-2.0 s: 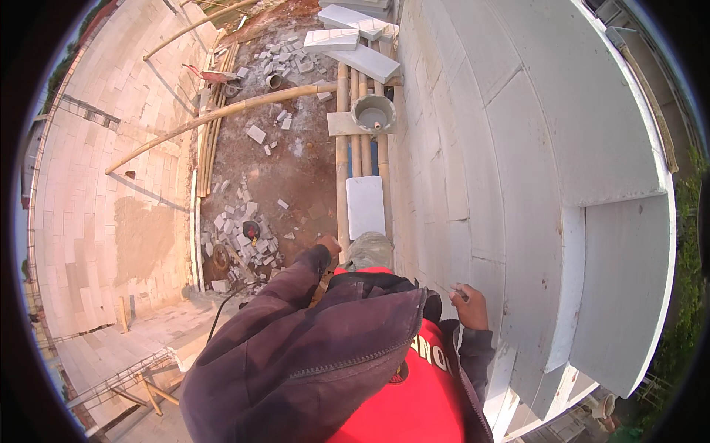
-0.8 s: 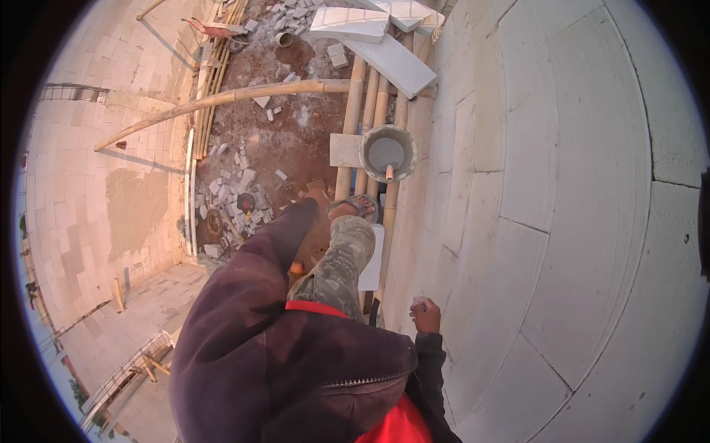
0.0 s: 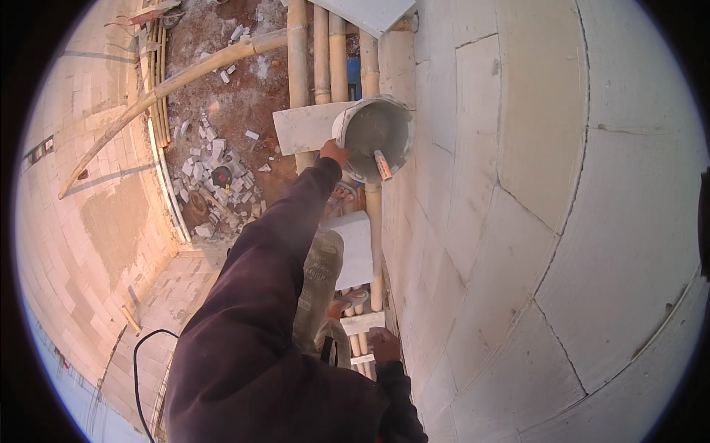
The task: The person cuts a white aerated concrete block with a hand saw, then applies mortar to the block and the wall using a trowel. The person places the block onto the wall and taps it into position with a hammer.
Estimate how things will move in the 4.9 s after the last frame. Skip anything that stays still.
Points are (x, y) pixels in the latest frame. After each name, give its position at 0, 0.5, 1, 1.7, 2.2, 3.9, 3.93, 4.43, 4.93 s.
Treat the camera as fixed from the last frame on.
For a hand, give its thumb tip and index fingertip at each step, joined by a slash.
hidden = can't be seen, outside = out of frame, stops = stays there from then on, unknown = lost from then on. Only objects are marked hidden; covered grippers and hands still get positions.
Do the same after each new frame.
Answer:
grey mortar bucket: (374, 140) (444, 341) (404, 418) outside outside outside outside outside outside
round-bladed trowel: (379, 161) (409, 323) (379, 383) outside outside outside outside outside outside
left hand: (344, 154)/(340, 146) (362, 274)/(373, 260) (383, 364)/(387, 354) (381, 437)/(385, 433) (385, 439)/(389, 435) (386, 442)/(391, 438) (386, 442)/(391, 438) (381, 430)/(384, 427) (380, 432)/(383, 425)
right hand: (372, 334)/(371, 330) (388, 316)/(397, 310) (364, 363)/(362, 356) outside (360, 439)/(360, 435) outside outside outside/(394, 441) (396, 439)/(400, 433)

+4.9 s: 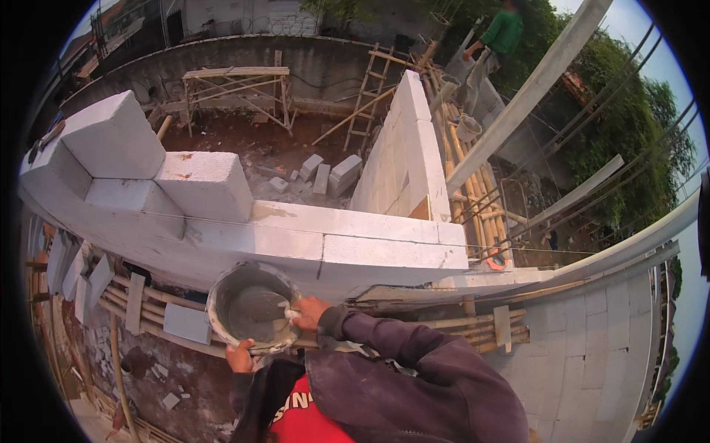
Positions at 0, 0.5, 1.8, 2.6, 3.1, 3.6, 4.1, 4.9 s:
grey mortar bucket: (255, 308) (256, 315) (251, 320) (263, 318) (274, 310) (270, 309) (261, 316) (262, 318)
round-bladed trowel: (278, 310) (279, 300) (361, 217) (391, 223) (290, 317) (343, 274) (461, 234) (400, 227)
left hand: (249, 341)/(238, 333) (253, 346)/(246, 341) (249, 351)/(240, 346) (259, 348)/(251, 343) (272, 343)/(260, 335) (266, 341)/(253, 334) (256, 344)/(246, 342) (256, 346)/(249, 344)
right hand: (292, 320)/(294, 313) (301, 308)/(305, 317) (381, 243)/(389, 236) (404, 257)/(412, 250) (299, 314)/(306, 306) (372, 295)/(379, 303) (466, 259)/(478, 257) (416, 255)/(426, 248)

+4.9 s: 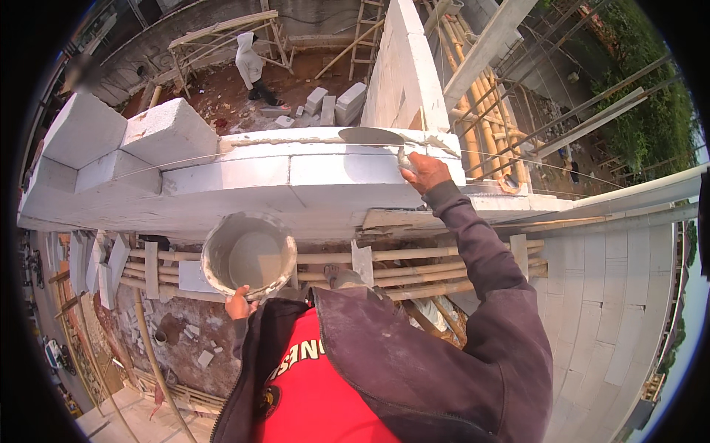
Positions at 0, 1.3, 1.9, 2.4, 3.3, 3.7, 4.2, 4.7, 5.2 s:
grey mortar bucket: (250, 256) (248, 261) (238, 252) (239, 255) (226, 258) (215, 254) (187, 259) (196, 256) (214, 251)
round-bladed trowel: (383, 141) (271, 141) (252, 243) (249, 148) (238, 252) (229, 222) (211, 147) (205, 244) (217, 237)
left hand: (244, 286)/(240, 285) (250, 293)/(240, 290) (243, 286)/(235, 282) (245, 287)/(236, 280) (234, 288)/(225, 281) (216, 283)/(210, 279) (180, 287)/(176, 280) (187, 288)/(183, 279) (208, 282)/(203, 274)
right hand: (404, 171)/(415, 163) (279, 156)/(291, 147) (269, 244)/(275, 231) (275, 175)/(288, 163) (247, 253)/(253, 240) (254, 236)/(255, 246) (188, 182)/(201, 177) (224, 267)/(229, 258) (238, 256)/(242, 258)

